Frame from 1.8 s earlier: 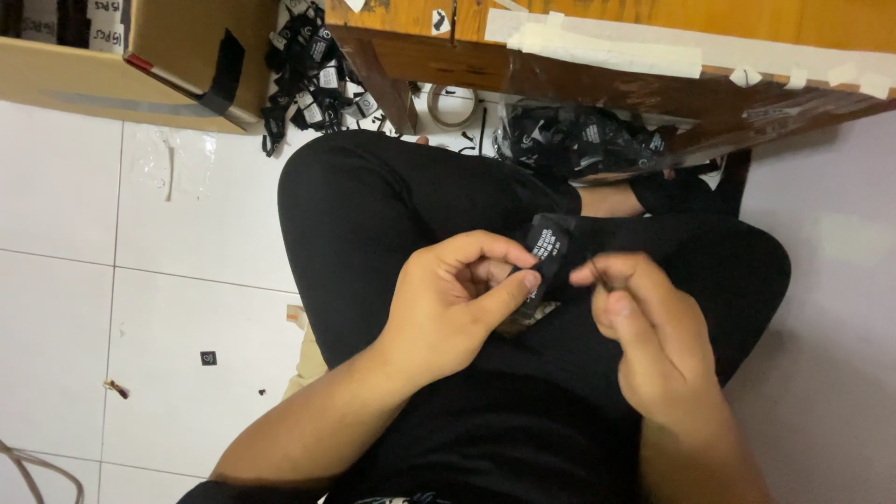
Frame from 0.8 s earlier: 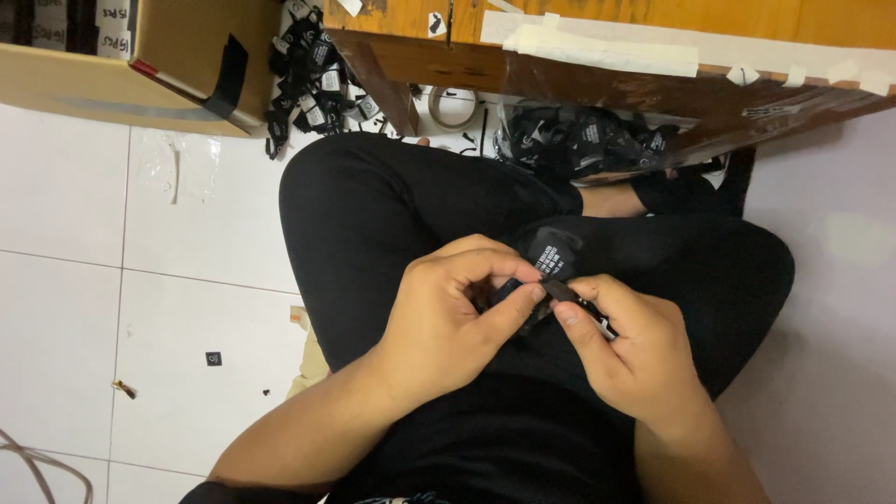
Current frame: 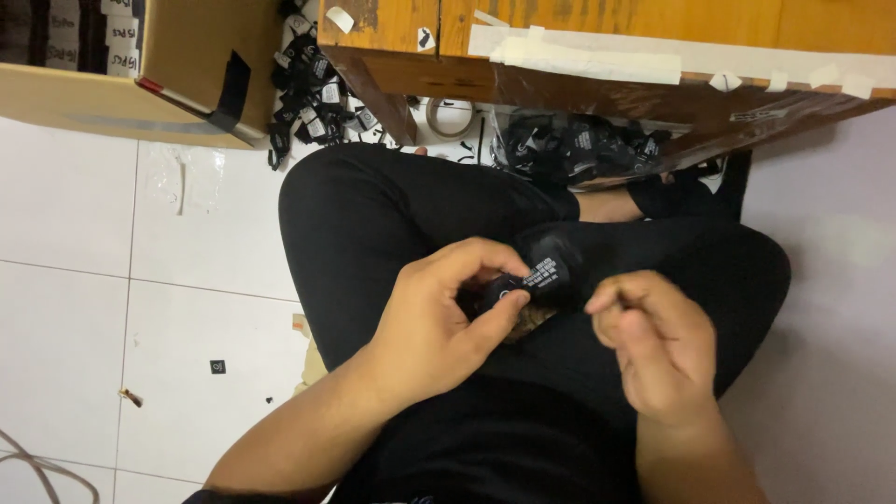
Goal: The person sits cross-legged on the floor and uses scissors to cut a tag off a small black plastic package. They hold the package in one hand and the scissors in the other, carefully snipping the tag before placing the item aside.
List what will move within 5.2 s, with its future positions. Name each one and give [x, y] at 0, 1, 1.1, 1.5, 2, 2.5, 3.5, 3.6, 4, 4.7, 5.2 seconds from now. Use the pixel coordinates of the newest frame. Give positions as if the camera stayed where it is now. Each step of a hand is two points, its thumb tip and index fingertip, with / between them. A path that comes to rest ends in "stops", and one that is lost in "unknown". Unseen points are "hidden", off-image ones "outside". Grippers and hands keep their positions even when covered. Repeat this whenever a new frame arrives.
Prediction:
small black and white thread snips: [620, 302] [571, 297] [571, 297] [570, 299] [568, 299] [595, 296] [667, 288] [671, 292] [677, 307] stops
bundle of black printed fabric labels: [529, 281] [529, 289] [528, 289] [530, 292] [527, 296] [526, 297] [565, 292] [543, 315] [552, 301] [539, 296] [542, 301]
left hand: [523, 294]/[524, 275] [525, 306]/[549, 263] [523, 306]/[551, 264] [523, 309]/[552, 267] [517, 313]/[550, 269] [514, 314]/[547, 270] [531, 335]/[546, 323] [540, 388]/[535, 300] [552, 317]/[547, 288] [545, 308]/[546, 277] [565, 317]/[557, 275]
right hand: [628, 314]/[591, 307] [566, 298]/[545, 329] [565, 299]/[548, 330] [562, 301]/[547, 335] [558, 305]/[543, 339] [556, 308]/[550, 342] [563, 308]/[629, 300] [561, 308]/[632, 304] [560, 316]/[638, 308] [566, 313]/[638, 312] [570, 302]/[636, 311]

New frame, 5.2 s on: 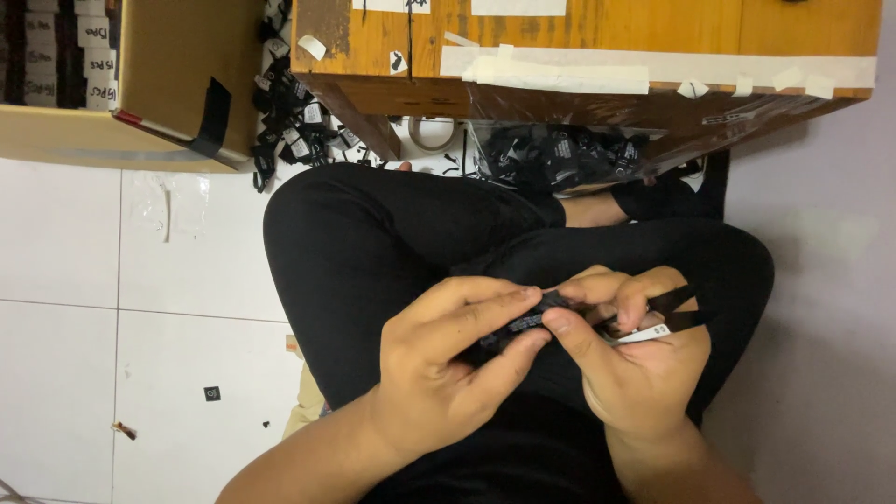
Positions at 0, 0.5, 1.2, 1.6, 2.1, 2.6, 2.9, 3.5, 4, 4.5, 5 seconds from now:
small black and white thread snips: [658, 316] [588, 306] [581, 306] [579, 306] [580, 310] [584, 310] [584, 310] [589, 310] [586, 312] [584, 313] [606, 309]
bundle of black printed fabric labels: [524, 318] [498, 285] [495, 293] [497, 294] [497, 293] [502, 294] [503, 294] [503, 295] [498, 313] [502, 314] [511, 307]
left hand: [546, 334]/[534, 294] [506, 298]/[495, 265] [513, 302]/[493, 282] [517, 301]/[497, 281] [515, 300]/[499, 276] [521, 307]/[500, 278] [523, 307]/[502, 278] [521, 309]/[500, 277] [525, 312]/[510, 301] [530, 315]/[515, 303] [528, 316]/[515, 293]
right hand: [552, 315]/[617, 323] [570, 314]/[558, 282] [558, 313]/[562, 285] [556, 310]/[558, 286] [559, 315]/[563, 289] [560, 313]/[561, 288] [560, 313]/[561, 291] [569, 310]/[566, 291] [563, 313]/[563, 288] [558, 313]/[560, 291] [587, 308]/[581, 285]

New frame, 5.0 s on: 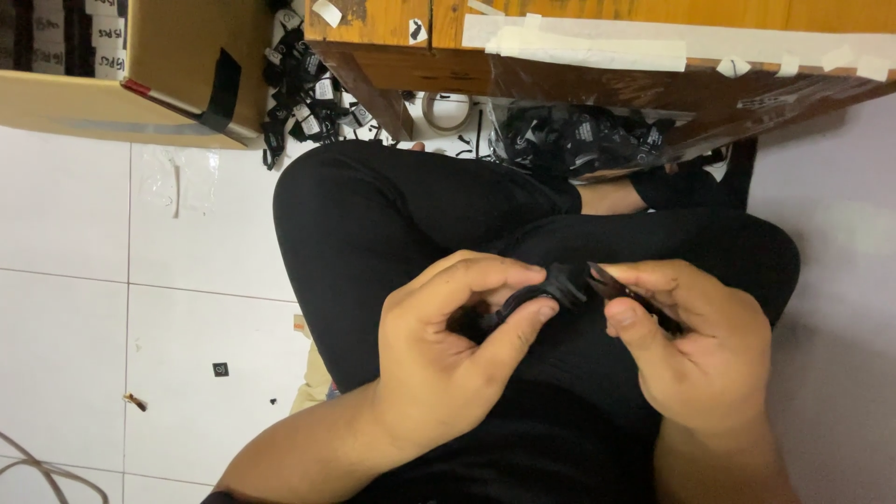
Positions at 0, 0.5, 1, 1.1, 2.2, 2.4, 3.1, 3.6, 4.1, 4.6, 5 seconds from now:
small black and white thread snips: [630, 298] [619, 312] [607, 314] [596, 316] [585, 314] [585, 314] [591, 326] [587, 324] [587, 325] [585, 326] [617, 282]
bundle of black printed fabric labels: [535, 293] [533, 290] [520, 294] [514, 291] [507, 296] [506, 296] [505, 316] [508, 315] stops
left hand: [552, 302]/[539, 278] [546, 311]/[524, 288] [541, 301]/[505, 264] [533, 297]/[500, 263] [533, 303]/[490, 260] [533, 303]/[490, 260] [538, 317]/[528, 272] [538, 316]/[522, 276] [538, 318]/[522, 277] [538, 316]/[523, 276] [536, 310]/[511, 265]
right hand: [610, 297]/[605, 273] [598, 325]/[595, 293] [590, 323]/[581, 295] [585, 324]/[576, 299] [572, 322]/[565, 302] [573, 319]/[566, 303] [568, 335]/[563, 303] [561, 332]/[565, 302] [560, 331]/[565, 308] [560, 329]/[557, 306] [623, 285]/[609, 276]

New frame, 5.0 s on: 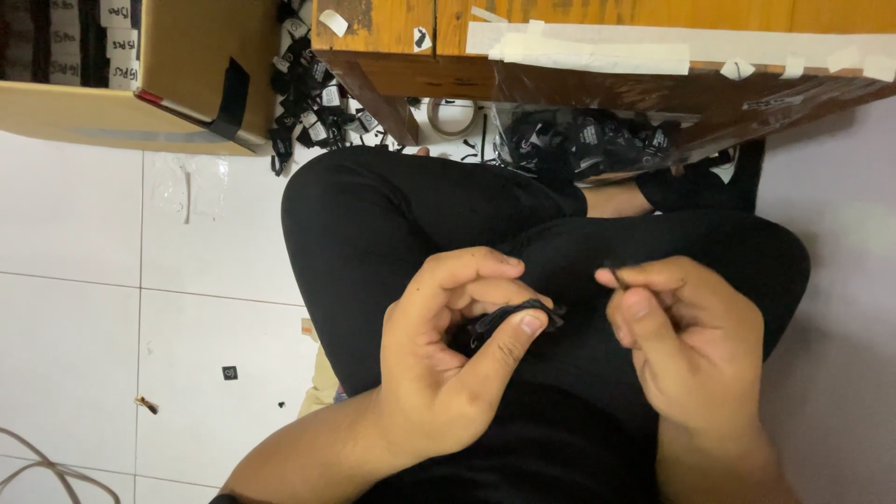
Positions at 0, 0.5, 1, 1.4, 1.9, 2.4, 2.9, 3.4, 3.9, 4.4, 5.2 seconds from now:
small black and white thread snips: [622, 286] [607, 296] [763, 248] [730, 155] [780, 204] [627, 220] [700, 216] [660, 221] [636, 221] [625, 216] [627, 229]
bundle of black printed fabric labels: [515, 315] [529, 277] [685, 200] hidden hidden hidden hidden hidden hidden hidden hidden
bundle of black printed fabric labels: hidden hidden hidden outside outside outside outside outside outside outside [532, 245]
left hand: [540, 313]/[515, 270] [539, 277]/[513, 224] [493, 212]/[483, 182] [497, 216]/[495, 188] [495, 209]/[498, 188] [481, 186]/[492, 177] [478, 233]/[488, 176] [504, 257]/[545, 231] outside outside [564, 240]/[557, 195]
right hand: [628, 289]/[614, 280] [535, 324]/[555, 270] [691, 213]/[732, 233] [721, 153]/[708, 125] [731, 164]/[730, 155] [606, 210]/[587, 215] [694, 198]/[648, 205] [649, 203]/[613, 208] [612, 208]/[603, 205] [601, 202]/[595, 198] [561, 232]/[564, 220]

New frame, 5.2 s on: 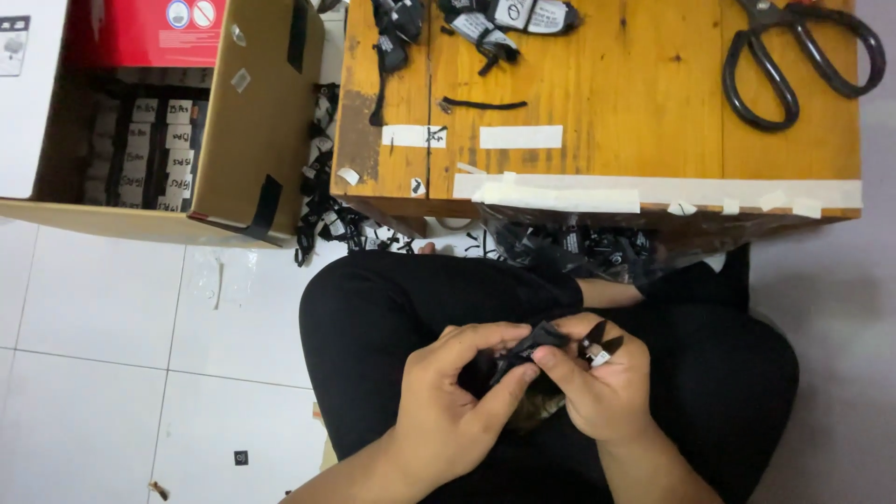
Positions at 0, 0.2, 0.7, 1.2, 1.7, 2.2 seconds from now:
small black and white thread snips: [598, 349] [600, 351] [632, 368] [638, 359] [632, 370] [627, 383]
bundle of black printed fabric labels: [521, 351] [525, 354] [538, 380] [545, 363] [546, 354] [552, 363]
left hand: [535, 368]/[525, 331] [544, 374]/[535, 324] [563, 382]/[558, 372] [571, 383]/[564, 371] [573, 377]/[574, 375] [571, 390]/[583, 400]
right hand: [539, 350]/[543, 337] [544, 355]/[552, 342] [573, 379]/[572, 353] [577, 373]/[580, 331] [575, 367]/[583, 350] [572, 372]/[575, 368]

